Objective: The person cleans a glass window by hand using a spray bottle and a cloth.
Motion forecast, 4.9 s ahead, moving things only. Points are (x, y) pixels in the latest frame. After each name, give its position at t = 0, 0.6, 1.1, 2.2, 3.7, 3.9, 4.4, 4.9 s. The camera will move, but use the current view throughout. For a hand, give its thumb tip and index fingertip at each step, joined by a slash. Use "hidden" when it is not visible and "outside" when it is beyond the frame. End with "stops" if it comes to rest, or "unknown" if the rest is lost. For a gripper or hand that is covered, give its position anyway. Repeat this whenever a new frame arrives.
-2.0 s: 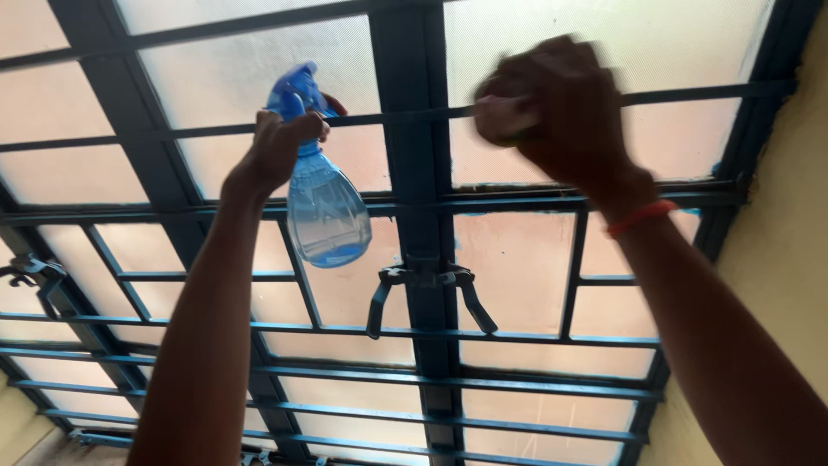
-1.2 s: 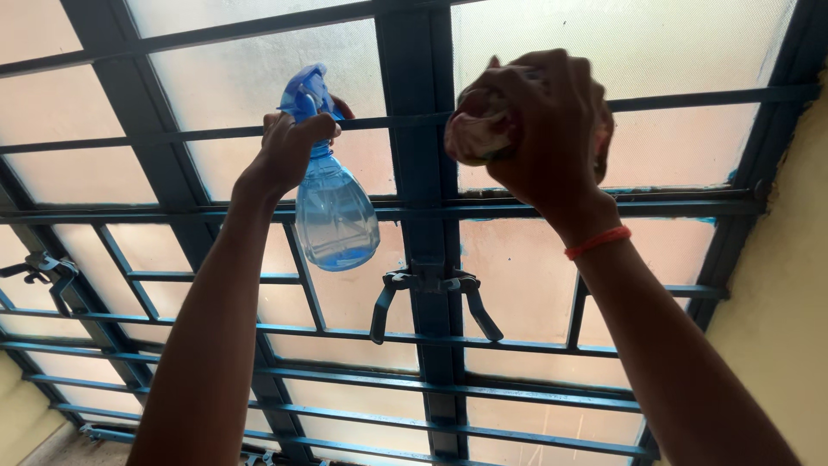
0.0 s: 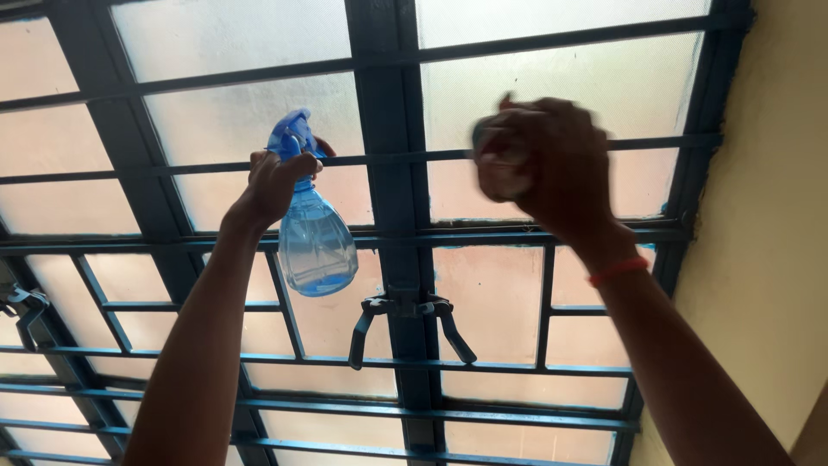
blue spray bottle: (310, 220) (316, 218) (312, 223) (309, 219) (510, 344) (508, 336) (351, 283) (315, 282)
pink patterned cloth: (510, 153) (432, 172) (576, 158) (610, 195) (574, 230) (576, 232) (590, 201) (577, 207)
left hand: (320, 180)/(316, 170) (317, 171)/(316, 170) (319, 185)/(315, 172) (313, 167)/(315, 173) (531, 281)/(539, 272) (524, 266)/(531, 264) (348, 221)/(352, 214) (315, 229)/(320, 222)
right hand: (485, 173)/(502, 120) (412, 192)/(421, 141) (551, 148)/(574, 137) (593, 188)/(609, 190) (542, 237)/(576, 207) (540, 241)/(577, 209) (564, 201)/(592, 185) (546, 212)/(587, 183)

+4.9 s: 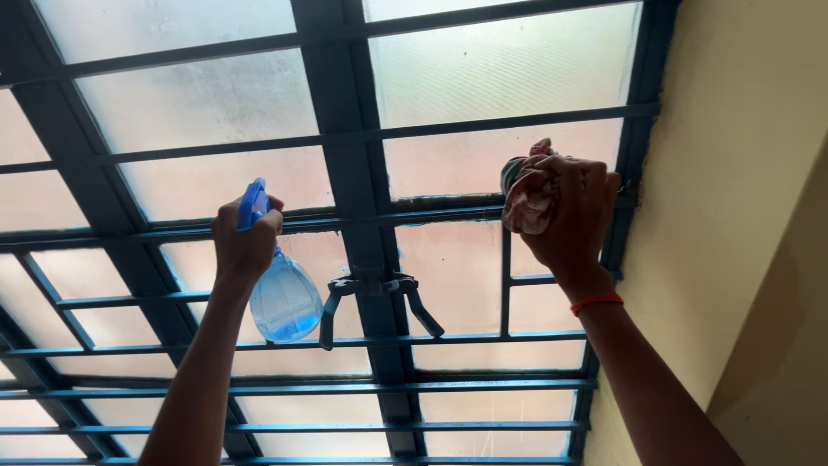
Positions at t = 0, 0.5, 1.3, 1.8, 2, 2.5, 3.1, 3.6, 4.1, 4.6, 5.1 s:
pink patterned cloth: (532, 189) (524, 182) (530, 170) (517, 165) (427, 180) (542, 204) (391, 226) (536, 229) (508, 171) (428, 187) (580, 187)
left hand: (273, 220)/(278, 212) (287, 231)/(283, 220) (286, 233)/(277, 220) (284, 236)/(278, 223) (285, 237)/(277, 226) (283, 238)/(280, 227) (284, 234)/(278, 221) (286, 234)/(282, 223) (294, 237)/(284, 223) stops
right hand: (502, 195)/(540, 165) (498, 178)/(536, 159) (516, 169)/(535, 149) (506, 177)/(546, 148) (400, 188)/(428, 156) (511, 204)/(532, 183) (365, 241)/(388, 196) (513, 225)/(525, 209) (476, 169)/(534, 146) (416, 203)/(424, 162) (561, 199)/(603, 159)

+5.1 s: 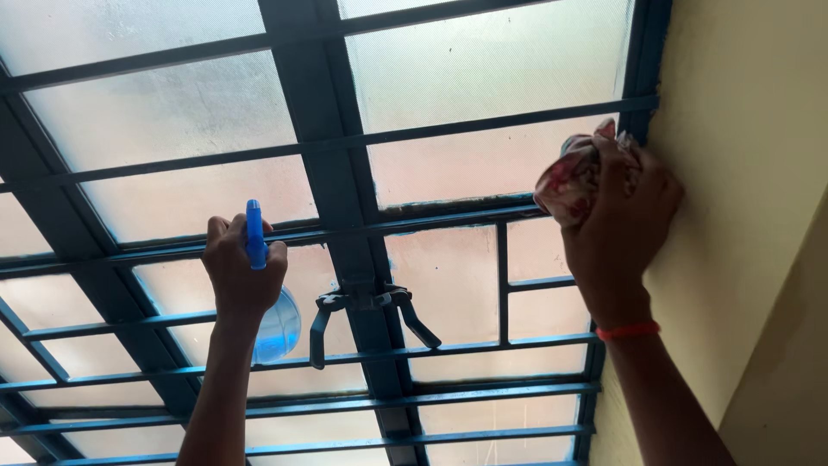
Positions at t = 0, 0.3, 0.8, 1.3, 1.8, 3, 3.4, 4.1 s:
blue spray bottle: (270, 295) (272, 293) (261, 300) (269, 305) (316, 353) (97, 336) (37, 325) (39, 327)
pink patterned cloth: (577, 179) (564, 177) (384, 227) (398, 220) (428, 211) (302, 230) (227, 225) (243, 230)
left hand: (272, 246)/(261, 231) (272, 246)/(260, 232) (264, 252)/(249, 235) (271, 254)/(258, 239) (327, 295)/(330, 285) (88, 277)/(93, 269) (31, 270)/(40, 259) (42, 270)/(43, 268)
right hand: (557, 192)/(602, 148) (538, 189)/(585, 151) (374, 243)/(377, 192) (381, 226)/(389, 190) (410, 221)/(422, 189) (290, 244)/(296, 202) (219, 234)/(230, 199) (229, 243)/(237, 210)

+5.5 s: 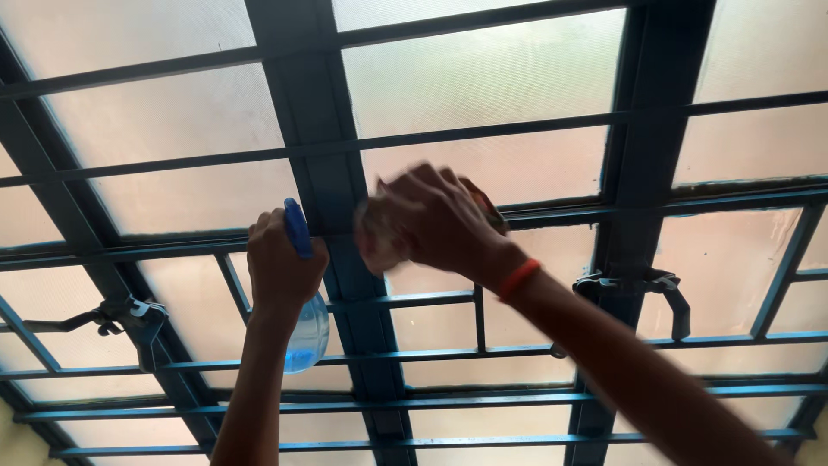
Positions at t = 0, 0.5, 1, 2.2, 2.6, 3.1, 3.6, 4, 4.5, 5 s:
blue spray bottle: (304, 300) (305, 300) (305, 293) (301, 304) (387, 346) (366, 289) (365, 292) stops
pink patterned cloth: (393, 228) (592, 203) (462, 212) (562, 203) (566, 203) (554, 200) (428, 223) (596, 180) (476, 169) (512, 132)
left hand: (311, 236)/(292, 225) (318, 240)/(293, 218) (338, 237)/(298, 211) (310, 245)/(292, 235) (390, 292)/(391, 272) (376, 239)/(378, 222) (368, 238)/(370, 228) (372, 239)/(372, 227) stops
right hand: (389, 240)/(371, 187) (572, 216)/(591, 174) (451, 225)/(462, 177) (538, 212)/(566, 176) (540, 214)/(573, 175) (528, 206)/(557, 170) (422, 243)/(426, 194) (558, 190)/(593, 156) (450, 177)/(481, 147) (471, 164)/(508, 115)

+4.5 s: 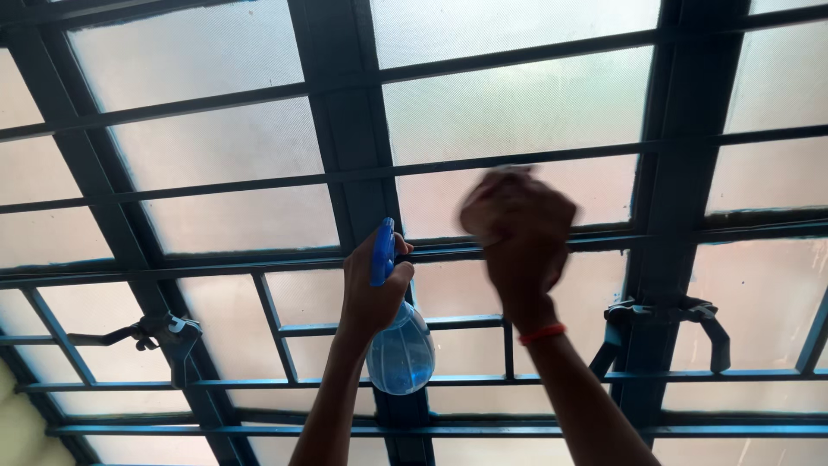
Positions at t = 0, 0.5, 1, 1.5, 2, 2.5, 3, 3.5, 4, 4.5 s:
pink patterned cloth: (505, 202) (541, 170) (487, 166) (447, 188) (626, 156) (419, 206) (566, 204) (606, 228) (468, 253) (609, 242)
right hand: (478, 209)/(509, 182) (501, 198)/(538, 155) (463, 176)/(488, 142) (437, 219)/(438, 161) (596, 166)/(645, 131) (404, 234)/(404, 186) (558, 220)/(537, 200) (577, 230)/(609, 204) (450, 267)/(460, 225) (586, 250)/(608, 214)

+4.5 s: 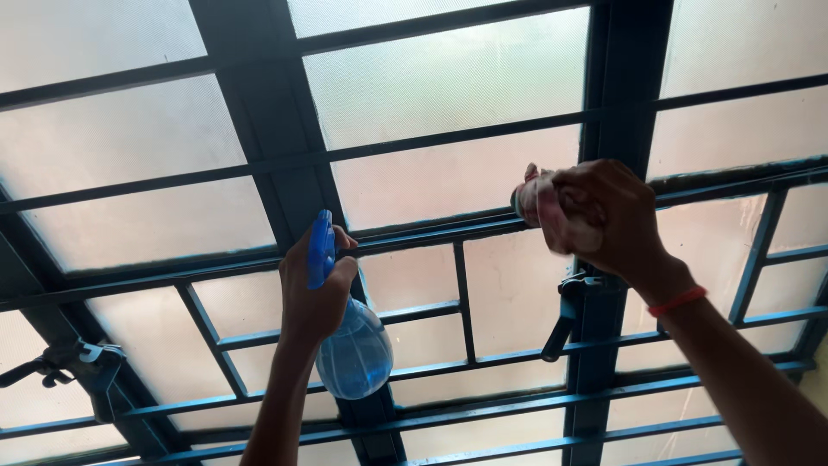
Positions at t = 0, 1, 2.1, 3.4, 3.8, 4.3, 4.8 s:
pink patterned cloth: (556, 210) (491, 217) (512, 209) (545, 196) (409, 245) (508, 203) (491, 209)
left hand: (349, 264)/(348, 246) (352, 263)/(345, 247) (355, 259)/(352, 245) (365, 262)/(355, 245) stops
right hand: (535, 221)/(554, 181) (462, 230)/(484, 191) (491, 213)/(512, 179) (524, 198)/(553, 180) (395, 267)/(410, 217) (479, 210)/(509, 180) (478, 222)/(488, 182)

